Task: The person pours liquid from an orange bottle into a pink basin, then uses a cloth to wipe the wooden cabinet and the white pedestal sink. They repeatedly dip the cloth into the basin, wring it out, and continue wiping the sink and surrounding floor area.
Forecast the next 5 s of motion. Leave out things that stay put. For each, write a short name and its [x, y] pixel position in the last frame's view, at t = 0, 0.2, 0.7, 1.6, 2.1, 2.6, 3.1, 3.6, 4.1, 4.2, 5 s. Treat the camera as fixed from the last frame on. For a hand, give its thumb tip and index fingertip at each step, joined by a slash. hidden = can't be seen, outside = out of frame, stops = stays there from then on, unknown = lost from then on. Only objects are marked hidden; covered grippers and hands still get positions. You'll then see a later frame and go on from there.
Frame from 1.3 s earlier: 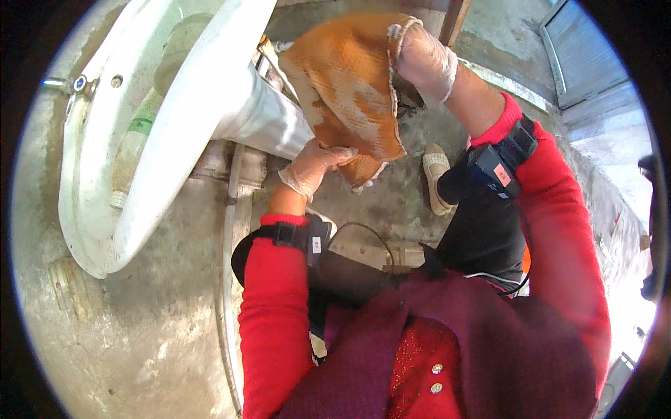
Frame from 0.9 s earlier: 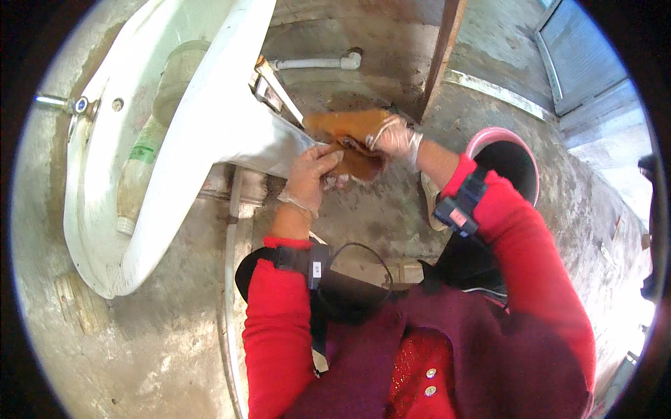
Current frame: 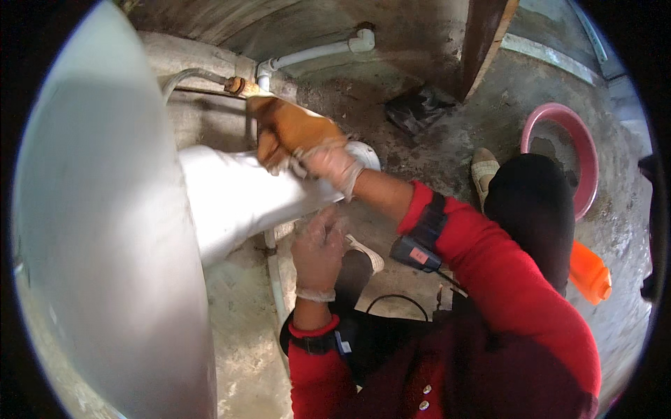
orange cleaning cloth: [294, 131] [293, 144] [347, 141] [355, 142] [381, 170] [354, 143] [372, 151] [379, 184] [370, 187] [371, 186] [367, 145]
left hand: [343, 225]/[334, 207] [345, 233]/[337, 218] [353, 235]/[345, 224] [352, 232]/[350, 221] [365, 236]/[364, 224] [366, 241]/[364, 227] [375, 233]/[371, 219] [378, 233]/[376, 215] [371, 235]/[365, 217] [362, 231]/[356, 217] [350, 241]/[345, 229]
right hand: [290, 153]/[283, 134] [279, 152]/[265, 142] [332, 156]/[333, 147] [341, 145]/[340, 131] [362, 190]/[363, 189] [345, 158]/[344, 155] [357, 162]/[359, 155] [358, 196]/[358, 199] [363, 195]/[365, 190] [363, 184]/[362, 181] [360, 162]/[362, 156]

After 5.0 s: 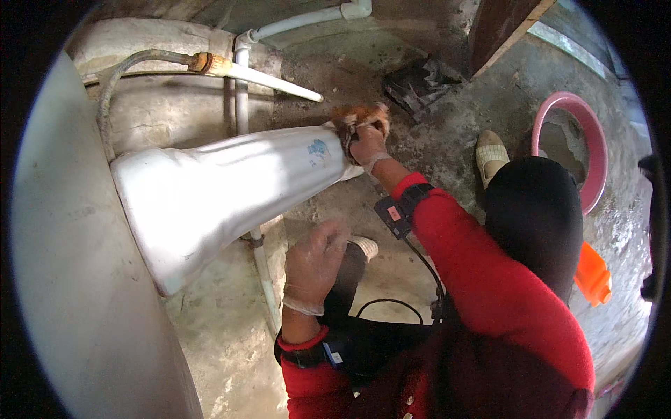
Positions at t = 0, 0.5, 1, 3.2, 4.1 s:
orange cleaning cloth: [361, 123] [379, 202] [409, 224] [333, 149] [364, 163]
left hand: [343, 238]/[337, 223] [330, 224]/[326, 213] [393, 263]/[399, 211] [332, 154]/[325, 142] [366, 152]/[366, 159]
right hand: [353, 141]/[355, 134] [364, 194]/[362, 187] [394, 203]/[404, 193] [433, 159]/[430, 152] [413, 184]/[406, 178]

